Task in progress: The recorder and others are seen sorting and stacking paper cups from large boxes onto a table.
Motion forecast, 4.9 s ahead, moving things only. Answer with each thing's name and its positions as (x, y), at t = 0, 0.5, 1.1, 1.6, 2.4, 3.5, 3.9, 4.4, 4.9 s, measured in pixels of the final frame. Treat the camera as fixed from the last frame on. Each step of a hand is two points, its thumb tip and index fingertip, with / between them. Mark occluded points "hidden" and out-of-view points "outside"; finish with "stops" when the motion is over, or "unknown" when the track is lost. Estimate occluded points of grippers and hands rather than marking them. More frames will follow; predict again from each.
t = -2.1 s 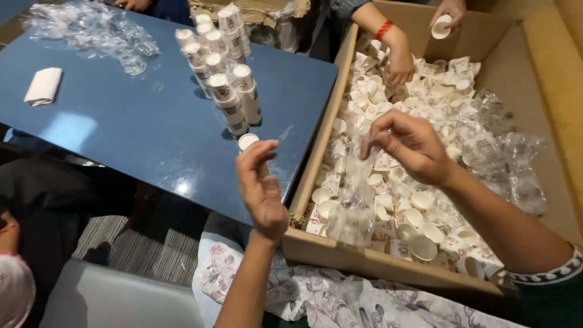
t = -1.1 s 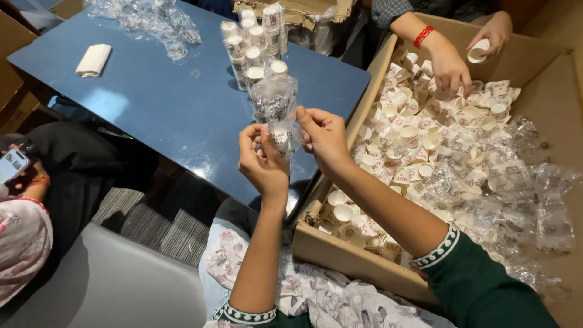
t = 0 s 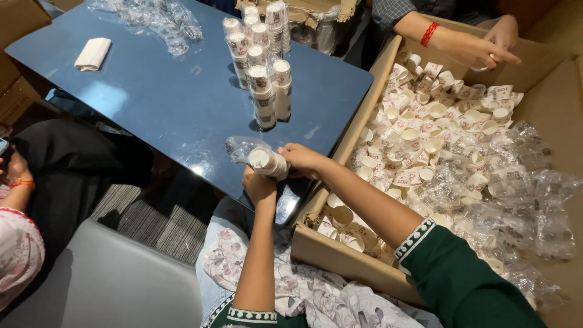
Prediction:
tall stack of paper cups: (268, 162) (248, 194) (312, 232) (316, 234) (295, 237) (322, 219) (298, 194) (269, 143) (282, 110)
clear plastic sleeve: (253, 155) (241, 198) (303, 229) (310, 234) (291, 235) (320, 219) (293, 194) (265, 143) (282, 111)
left hand: (265, 163)/(262, 163) (259, 149)/(261, 156) (237, 154)/(249, 163) (278, 184)/(291, 183) (259, 178)/(249, 156) (287, 197)/(301, 173) (323, 194)/(301, 165) (287, 153)/(269, 146) (297, 128)/(272, 122)
right hand: (277, 149)/(279, 158) (280, 136)/(275, 147) (306, 153)/(297, 162) (310, 154)/(305, 162) (288, 173)/(288, 168) (316, 142)/(298, 146) (320, 136)/(310, 138) (329, 139)/(329, 128) (437, 181)/(438, 166)

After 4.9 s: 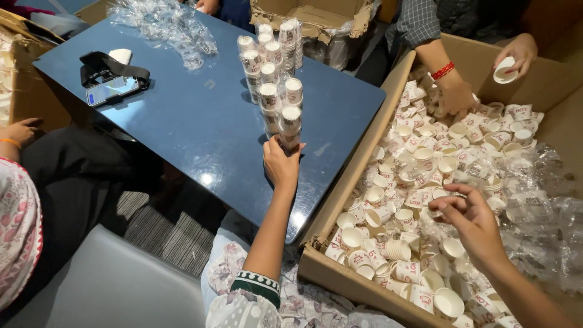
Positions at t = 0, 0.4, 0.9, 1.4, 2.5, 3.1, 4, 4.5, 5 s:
tall stack of paper cups: (291, 128) (292, 114) stops
clear plastic sleeve: (291, 128) (292, 114) stops
stack of red-printed paper cups: hidden hidden hidden hidden (430, 237) (415, 227) (384, 218) (386, 225) (388, 225)
left hand: (305, 144)/(281, 137) (305, 134)/(281, 131) (369, 172)/(348, 154) (407, 247)/(399, 235) (432, 245)/(419, 233) (416, 235)/(409, 210) (387, 230)/(375, 201) (387, 237)/(377, 208) (391, 237)/(381, 209)
right hand: (446, 204)/(447, 189) (403, 235)/(402, 226) (401, 264)/(392, 253) (419, 275)/(412, 258) (462, 211)/(450, 212) (420, 231)/(422, 213) (399, 268)/(391, 255) (413, 273)/(394, 235) (412, 264)/(398, 233)

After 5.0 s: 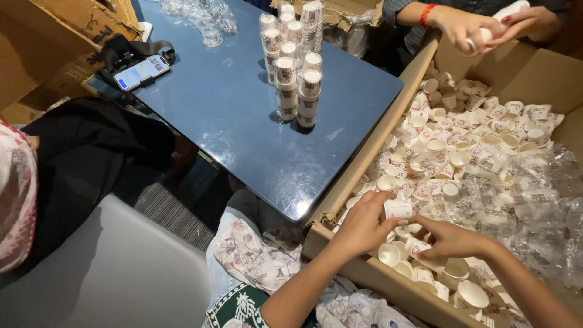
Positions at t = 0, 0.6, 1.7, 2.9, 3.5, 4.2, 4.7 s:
stack of red-printed paper cups: (397, 210) (399, 194) (405, 200) (408, 206) (410, 201) (411, 205) (419, 226)
short stack of paper cups: (424, 253) (448, 189) hidden hidden hidden hidden hidden
short stack of paper cups: hidden hidden hidden (443, 203) (459, 193) (449, 203) hidden
left hand: (400, 221)/(391, 194) (406, 207)/(397, 181) (408, 206)/(403, 187) (411, 211)/(407, 196) (418, 212)/(401, 196) (416, 213)/(407, 195) (431, 242)/(410, 215)
right hand: (417, 253)/(405, 222) (445, 205)/(457, 167) (424, 200)/(423, 179) (427, 220)/(441, 184) (437, 194)/(457, 183) (440, 214)/(438, 181) (418, 231)/(422, 189)

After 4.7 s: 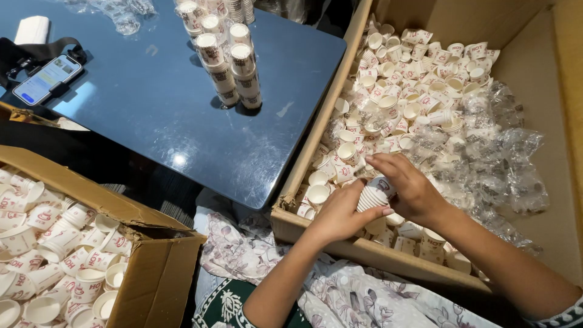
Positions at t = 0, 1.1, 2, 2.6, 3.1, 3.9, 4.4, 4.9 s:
stack of red-printed paper cups: (375, 195) (361, 176) (370, 190) (359, 188) (371, 193) (359, 185) (366, 190) (360, 180)
left hand: (388, 209)/(367, 185) (371, 188)/(353, 164) (375, 207)/(359, 182) (369, 199)/(352, 171) (373, 205)/(362, 175) (365, 188)/(356, 175) (369, 199)/(357, 181) (367, 187)/(351, 175)
right hand: (376, 199)/(371, 159) (370, 237)/(355, 215) (393, 186)/(392, 176) (380, 185)/(365, 171) (393, 166)/(396, 152) (379, 185)/(372, 170) (382, 192)/(374, 178) (382, 182)/(369, 158)

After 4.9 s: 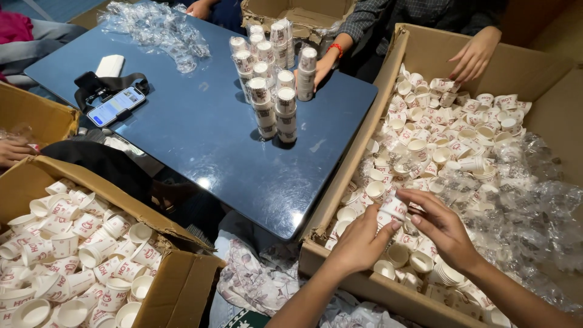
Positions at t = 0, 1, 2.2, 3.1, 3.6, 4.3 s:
stack of red-printed paper cups: (391, 214) (392, 213) (393, 213) (398, 223) (403, 227) (390, 211)
left hand: (399, 221)/(382, 209) (397, 224)/(380, 200) (396, 222)/(381, 203) (399, 231)/(385, 214) (405, 235)/(393, 215) (391, 218)/(380, 201)
right hand: (414, 218)/(401, 194) (432, 251)/(429, 242) (417, 205)/(416, 185) (403, 222)/(399, 197) (413, 199)/(406, 185) (409, 201)/(404, 185)

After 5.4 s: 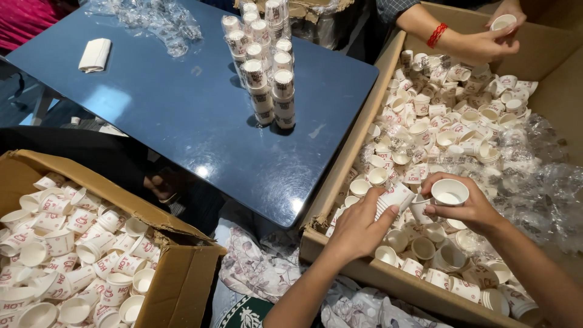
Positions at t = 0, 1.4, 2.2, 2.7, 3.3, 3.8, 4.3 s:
white paper cup: (449, 194) (463, 179) hidden hidden hidden hidden hidden
left hand: (395, 206)/(383, 192) (404, 212)/(384, 197) (402, 206)/(384, 193) (407, 217)/(389, 201) (403, 215)/(386, 202) (401, 204)/(385, 191) (395, 200)/(383, 185)
right hand: (429, 211)/(425, 195) (436, 180)/(451, 166) (392, 227)/(386, 211) (380, 238)/(376, 228) (387, 208)/(383, 187) (419, 186)/(406, 177) (405, 201)/(398, 175)

